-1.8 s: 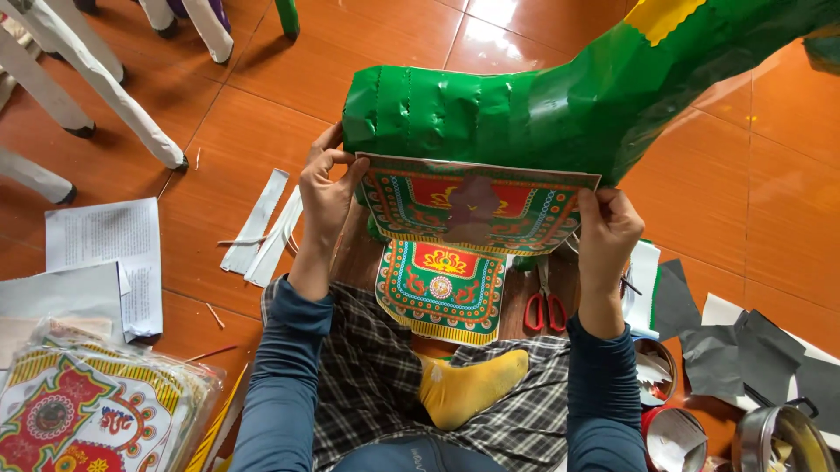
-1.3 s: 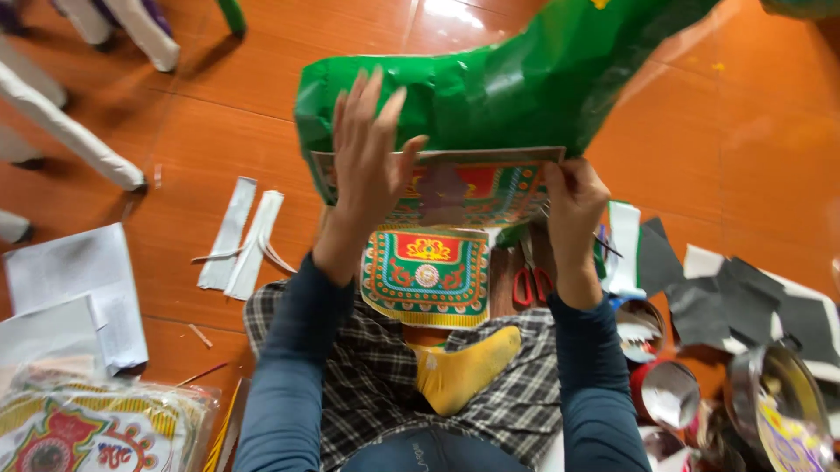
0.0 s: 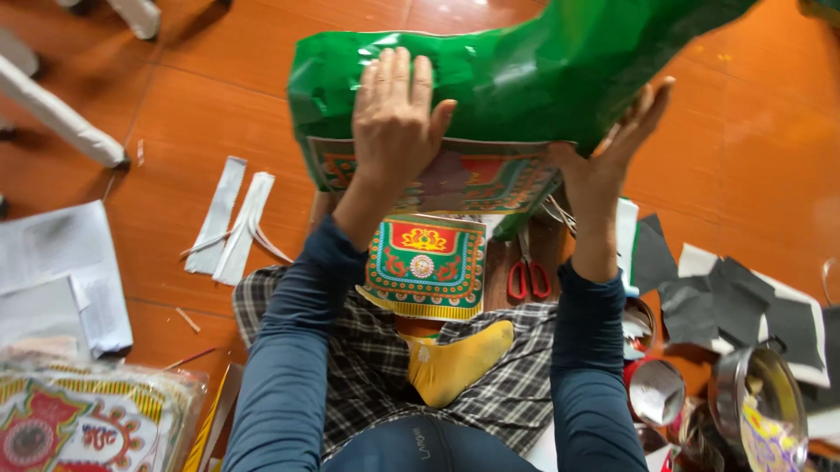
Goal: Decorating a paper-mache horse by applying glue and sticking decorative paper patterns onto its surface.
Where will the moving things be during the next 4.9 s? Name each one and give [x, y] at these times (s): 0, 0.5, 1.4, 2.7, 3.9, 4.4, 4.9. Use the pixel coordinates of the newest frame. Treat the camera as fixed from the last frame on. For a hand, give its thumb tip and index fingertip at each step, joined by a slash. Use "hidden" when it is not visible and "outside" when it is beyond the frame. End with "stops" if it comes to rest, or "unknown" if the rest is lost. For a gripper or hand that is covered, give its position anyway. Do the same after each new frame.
green paper-mache horse: [492, 85] [491, 100] [477, 126] [452, 147] stops
green and red patterned saddle paper: [444, 180] [453, 187] [453, 196] [452, 179] stops
bundle of white paper strips: [215, 215] [215, 215] [215, 215] [217, 238] [197, 251] [207, 230] [207, 230]
green fringed paper strip: hidden hidden hidden hidden hidden [199, 197] [138, 200]
left hand: [454, 97]/[418, 55] [462, 102]/[429, 43] [332, 168]/[278, 121] [209, 214]/[216, 209] [227, 199]/[222, 194] [201, 200]/[213, 192] [142, 200]/[151, 183]
right hand: [553, 148]/[663, 89] [575, 145]/[654, 96] [380, 82]/[395, 85] [535, 321]/[537, 324] stops

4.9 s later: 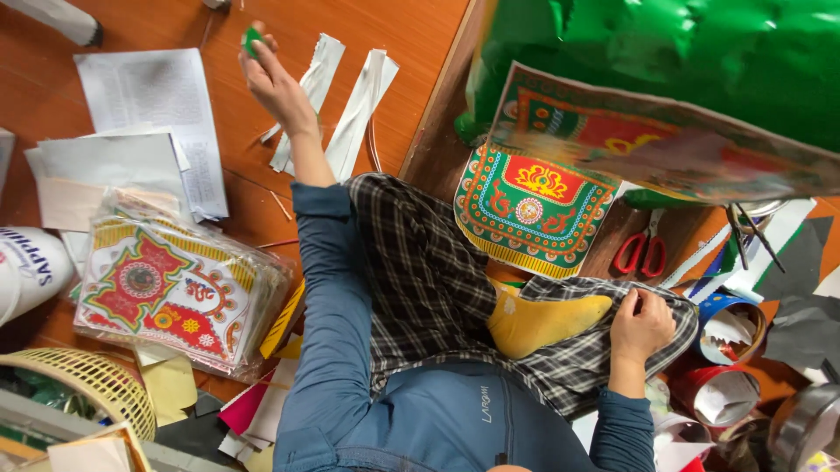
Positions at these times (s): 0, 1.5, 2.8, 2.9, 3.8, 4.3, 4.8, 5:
green fringed paper strip: [252, 43] [457, 276] [569, 262] [566, 262] [512, 226] [506, 219] [527, 226] [540, 235]
purple paper strip: hidden [474, 225] [251, 93] stops
wooden glue sticks: hidden outside outside outside outside [832, 196] [816, 199] [802, 201]
left hand: [257, 44]/[266, 23] [470, 236]/[475, 229] [283, 77]/[238, 32] [280, 77]/[238, 37] [491, 212]/[490, 213] [483, 203]/[481, 203] [506, 202]/[509, 203] [525, 208]/[521, 218]
right hand: [634, 291]/[637, 293] [497, 255]/[499, 250] [568, 264]/[568, 257] [563, 264]/[564, 256] [579, 227]/[568, 215] [667, 211]/[689, 185] [650, 200]/[671, 182] [652, 197]/[659, 181]

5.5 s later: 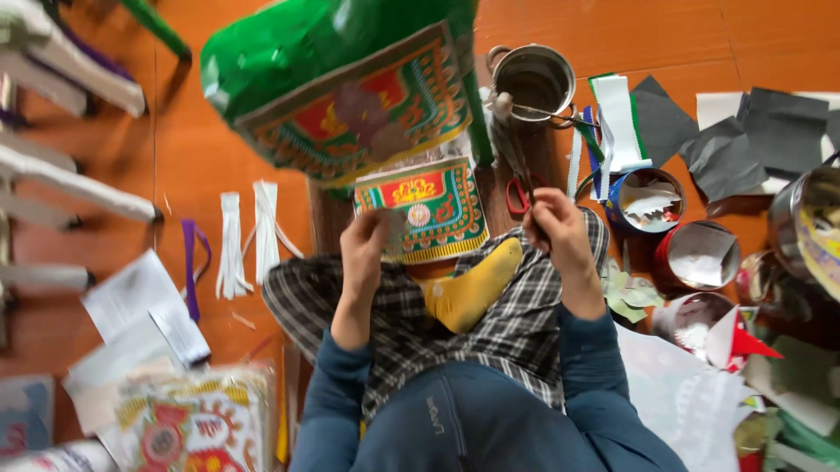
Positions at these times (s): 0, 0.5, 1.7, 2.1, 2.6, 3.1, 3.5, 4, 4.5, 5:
green paper-mache horse: [341, 59] [341, 59] [341, 59] [346, 93] [400, 67] [432, 77] [444, 57] [466, 42] [474, 37] [457, 65]
green fringed paper strip: [388, 229] [391, 227] [361, 250] [328, 260] [317, 220] [360, 94] [374, 76] [376, 64] [393, 49] hidden
wooden glue sticks: [517, 155] [424, 251] [569, 120] [610, 115] stops
left hand: [388, 223]/[389, 212] [388, 228]/[384, 199] [345, 250]/[341, 234] [320, 260]/[313, 245] [306, 215]/[299, 201] [379, 135]/[372, 110] [425, 147]/[408, 102] [413, 151]/[401, 96] [430, 128]/[417, 70] [407, 228]/[388, 175]
right hand: [537, 207]/[533, 194] [477, 273]/[470, 259] [594, 142]/[596, 150] [352, 217]/[349, 178] [406, 222]/[402, 204] [448, 242]/[460, 220] [449, 234]/[456, 213] [496, 241]/[497, 217] [451, 211]/[449, 188] [424, 209]/[403, 204]

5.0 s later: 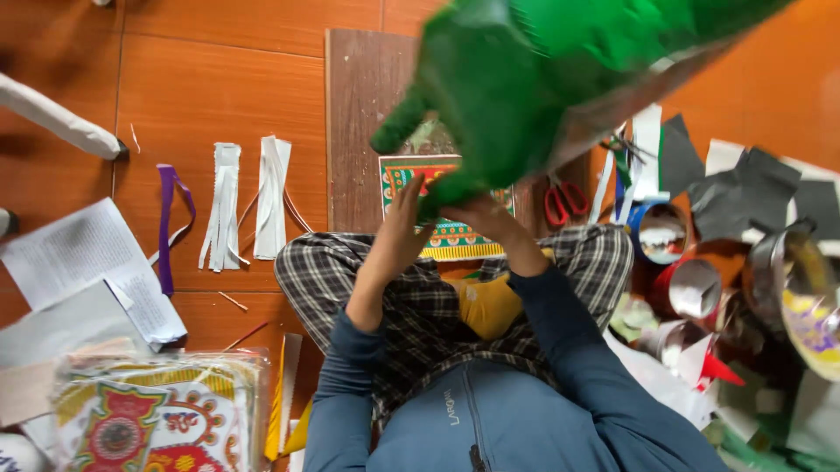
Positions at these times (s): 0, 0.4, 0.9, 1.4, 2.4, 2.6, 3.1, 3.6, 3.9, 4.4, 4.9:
green paper-mache horse: [564, 72] [471, 63] [456, 23] [415, 42] [425, 45] stops
pink ornamental paper cutout: hidden hidden hidden hidden hidden [687, 410] [749, 420] [617, 247] [518, 305] [469, 287] [487, 262]
left hand: [430, 228]/[424, 169] [390, 185]/[380, 169] [410, 169]/[389, 154] [369, 177]/[344, 150] [485, 345]/[523, 318] [472, 342]/[521, 320] [473, 329]/[511, 312] [532, 307]/[554, 277] [468, 303]/[475, 295] [434, 303]/[431, 294] [425, 304]/[422, 295]
right hand: [444, 208]/[424, 199] [506, 215]/[510, 203] [561, 153]/[578, 133] [565, 217]/[591, 197] [680, 407]/[678, 417] [684, 409]/[691, 414] [786, 444]/[796, 439] [598, 296]/[593, 296] [558, 271]/[569, 249] [506, 277]/[492, 284] [486, 297]/[496, 294]

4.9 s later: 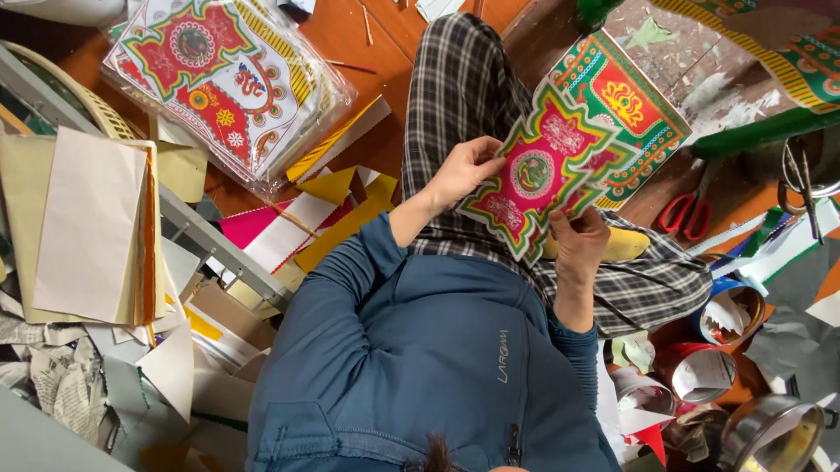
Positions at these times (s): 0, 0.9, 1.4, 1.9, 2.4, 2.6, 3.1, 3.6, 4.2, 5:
wooden glue sticks: [798, 184] [798, 184] [798, 184] [804, 200] [787, 180] [781, 193] [771, 200] [631, 217] [589, 124] [617, 122]
pink ornamental paper cutout: [588, 181] [626, 191] [610, 143] [591, 152] [595, 131] [583, 136] [591, 139] [584, 131] [572, 140] [572, 135]
pink ornamental paper cutout: [533, 173] [360, 100] stops
left hand: [506, 160]/[510, 152] [295, 61]/[290, 46] [567, 153]/[560, 151] [571, 154]/[551, 157] [567, 147]/[568, 135] [554, 149]/[555, 139] [570, 147]/[564, 128] [559, 136]/[559, 133] [548, 146]/[544, 140] [544, 156]/[541, 150]
right hand: [554, 207]/[563, 214] [623, 208]/[639, 199] [614, 188]/[617, 175] [798, 213]/[811, 196] [764, 225]/[779, 219] [743, 234]/[744, 220] [730, 231]/[735, 215] [623, 260]/[629, 241] [576, 176]/[591, 151] [607, 165]/[621, 140]

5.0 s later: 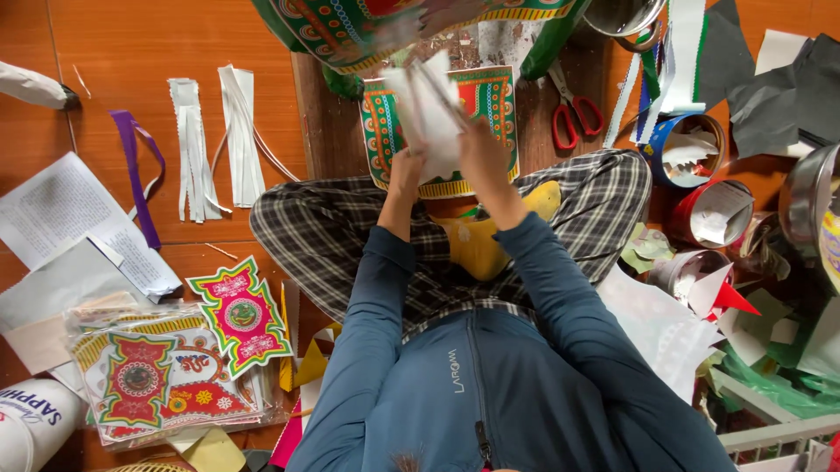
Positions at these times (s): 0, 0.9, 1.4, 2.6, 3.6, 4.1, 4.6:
wooden glue sticks: [440, 96] [447, 144] [482, 86] [450, 135] [437, 146] [448, 202] [519, 161]
pink ornamental paper cutout: [427, 115] [423, 109] [419, 114] [414, 115] [414, 113] [412, 100] [417, 113]
left hand: [424, 152]/[419, 146] [415, 131]/[411, 139] [404, 139]/[407, 139] [401, 138]/[397, 145] [403, 138]/[397, 143] [401, 127]/[394, 136] [412, 147]/[409, 147]
right hand: [467, 131]/[456, 105] [489, 187]/[475, 150] [496, 139]/[486, 93] [469, 190]/[462, 153] [469, 166]/[459, 147] [477, 192]/[473, 185] [532, 207]/[530, 201]

